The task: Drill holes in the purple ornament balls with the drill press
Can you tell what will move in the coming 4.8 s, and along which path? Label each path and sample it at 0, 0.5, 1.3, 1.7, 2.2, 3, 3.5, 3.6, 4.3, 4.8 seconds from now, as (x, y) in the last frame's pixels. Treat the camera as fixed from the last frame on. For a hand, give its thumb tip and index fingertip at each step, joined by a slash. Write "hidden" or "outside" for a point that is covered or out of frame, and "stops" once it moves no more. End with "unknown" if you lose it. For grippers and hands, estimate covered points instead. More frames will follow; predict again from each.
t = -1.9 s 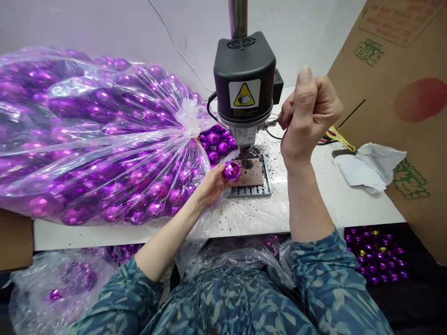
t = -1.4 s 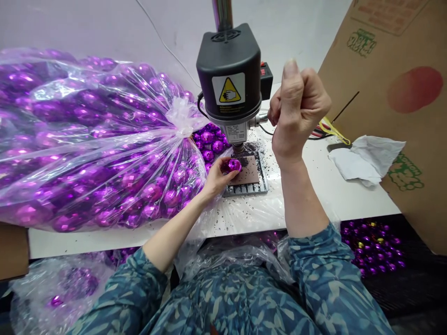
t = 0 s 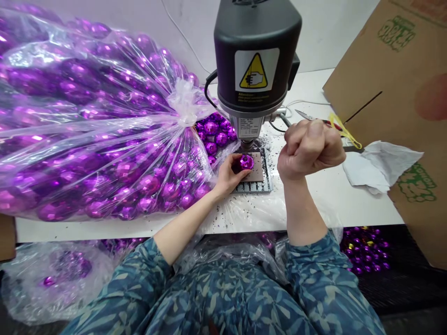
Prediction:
drill press feed lever: (287, 122) (289, 114) (289, 109) (293, 108) (295, 111) (297, 110) (289, 116) (288, 117) (286, 122) (289, 109)
purple ornament ball: hidden hidden hidden (217, 139) (236, 159) (246, 163) (247, 163) (247, 163) (246, 163) (247, 200)
left hand: (252, 170)/(243, 157) (250, 170)/(242, 157) (221, 162)/(227, 159) (219, 135)/(219, 131) (238, 157)/(231, 151) (248, 169)/(242, 155) (249, 170)/(243, 156) (250, 171)/(243, 156) (249, 171)/(242, 156) (248, 215)/(247, 200)
right hand: (315, 123)/(304, 150) (335, 32)/(324, 101) (352, 12)/(328, 78) (362, 8)/(325, 86) (368, 19)/(325, 93) (362, 23)/(328, 92) (348, 78)/(315, 134) (340, 93)/(313, 140) (308, 138)/(302, 156) (343, 12)/(334, 72)

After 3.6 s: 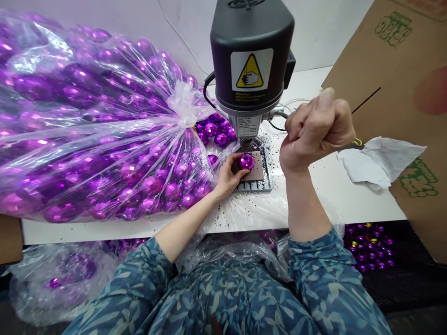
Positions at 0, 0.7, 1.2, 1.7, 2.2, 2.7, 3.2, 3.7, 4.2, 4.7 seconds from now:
drill press feed lever: (284, 115) (283, 121) (285, 107) (284, 107) (287, 106) (288, 107) (292, 109) (293, 107) (290, 107) (285, 112)
purple ornament ball: (247, 163) (246, 163) (247, 199) hidden hidden hidden hidden hidden hidden hidden
purple ornament ball: (213, 161) (213, 161) (213, 161) (213, 161) (216, 157) (227, 161) (237, 163) (245, 162) stops
left hand: (250, 170)/(243, 156) (249, 170)/(242, 156) (249, 214)/(248, 199) (229, 234)/(241, 232) (213, 168)/(218, 160) (222, 152)/(229, 148) (242, 169)/(239, 155) (249, 170)/(242, 156) (252, 169)/(247, 153) (253, 169)/(244, 155)
right hand: (332, 90)/(310, 137) (304, 135)/(301, 153) (334, 12)/(328, 70) (342, 8)/(323, 76) (350, 12)/(319, 83) (354, 27)/(322, 89) (376, 27)/(323, 92) (387, 33)/(324, 93) (375, 27)/(324, 92) (345, 63)/(315, 123)

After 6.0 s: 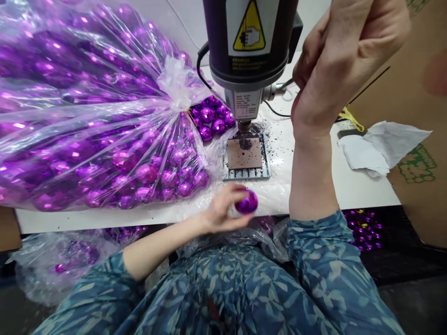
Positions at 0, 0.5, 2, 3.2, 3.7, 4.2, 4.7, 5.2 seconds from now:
drill press feed lever: (289, 83) (288, 79) (298, 77) (292, 87) (288, 94) (288, 99) (287, 84) (289, 80)
purple ornament ball: (219, 127) (219, 127) (239, 150) (245, 149) (246, 150) (246, 149) (243, 229) hidden
right hand: outside/(340, 27) outside/(338, 38) unknown

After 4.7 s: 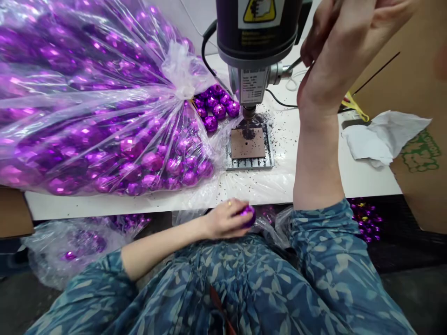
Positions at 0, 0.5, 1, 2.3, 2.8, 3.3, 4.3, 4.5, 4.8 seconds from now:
drill press feed lever: (296, 63) (299, 57) (304, 52) (307, 54) (301, 64) (296, 74) (300, 58) (297, 62) (300, 56)
purple ornament ball: (211, 124) (209, 120) (223, 132) (249, 139) (249, 139) (249, 139) (251, 202) (239, 217) (236, 215)
left hand: (245, 221)/(252, 212) (216, 136)/(228, 130) (222, 125)/(219, 118) (253, 147)/(246, 131) (255, 148)/(245, 133) (255, 147)/(245, 133) (252, 206)/(254, 190) (231, 228)/(247, 220) (232, 189)/(245, 183)
right hand: outside/(337, 22) outside/(354, 5) unknown

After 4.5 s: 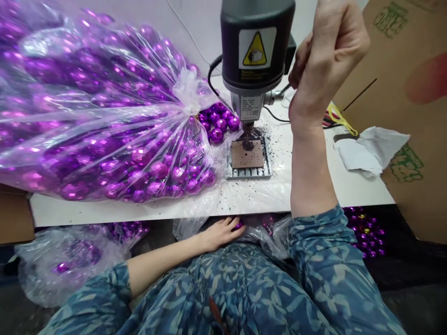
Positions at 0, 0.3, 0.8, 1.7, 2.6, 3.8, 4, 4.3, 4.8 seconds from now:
purple ornament ball: (217, 136) (217, 136) (221, 126) (243, 147) (248, 149) (248, 225) hidden hidden hidden
purple ornament ball: hidden hidden hidden (224, 120) (224, 120) (224, 120) (224, 120) (220, 121) (224, 133)
left hand: (231, 237)/(246, 228) (232, 196)/(244, 190) (226, 138)/(222, 123) (246, 150)/(238, 142) (252, 157)/(244, 145) (246, 232)/(252, 220) (233, 233)/(248, 231) (221, 134)/(226, 128) (225, 136)/(221, 127)
right hand: outside/(325, 42) outside/(324, 49) outside/(322, 53) outside/(325, 60) (325, 67)/(307, 117) (331, 23)/(310, 63) (344, 5)/(318, 67) (349, 0)/(317, 72) (352, 5)/(316, 72)

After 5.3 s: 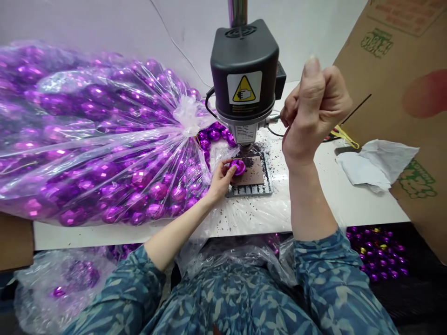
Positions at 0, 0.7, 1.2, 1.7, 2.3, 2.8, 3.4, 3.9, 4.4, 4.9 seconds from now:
drill press feed lever: (279, 117) (278, 119) (277, 125) (278, 118) (277, 112) (278, 112) (279, 114) (280, 114) (276, 121) (276, 126)
purple ornament ball: (237, 167) (247, 166) (247, 166) (245, 167) hidden hidden hidden hidden hidden hidden
purple ornament ball: hidden hidden hidden hidden hidden hidden (238, 171) (246, 167) stops
left hand: (237, 164)/(233, 161) (250, 170)/(244, 161) (250, 170)/(243, 161) (249, 169)/(242, 162) (230, 218)/(239, 216) unknown
right hand: (330, 62)/(307, 106) (333, 72)/(307, 116) (301, 126)/(296, 151) (321, 38)/(302, 106) (321, 11)/(308, 82) (315, 24)/(306, 86) (321, 17)/(306, 88) (311, 27)/(308, 88) (308, 87)/(302, 135) (299, 131)/(304, 153)

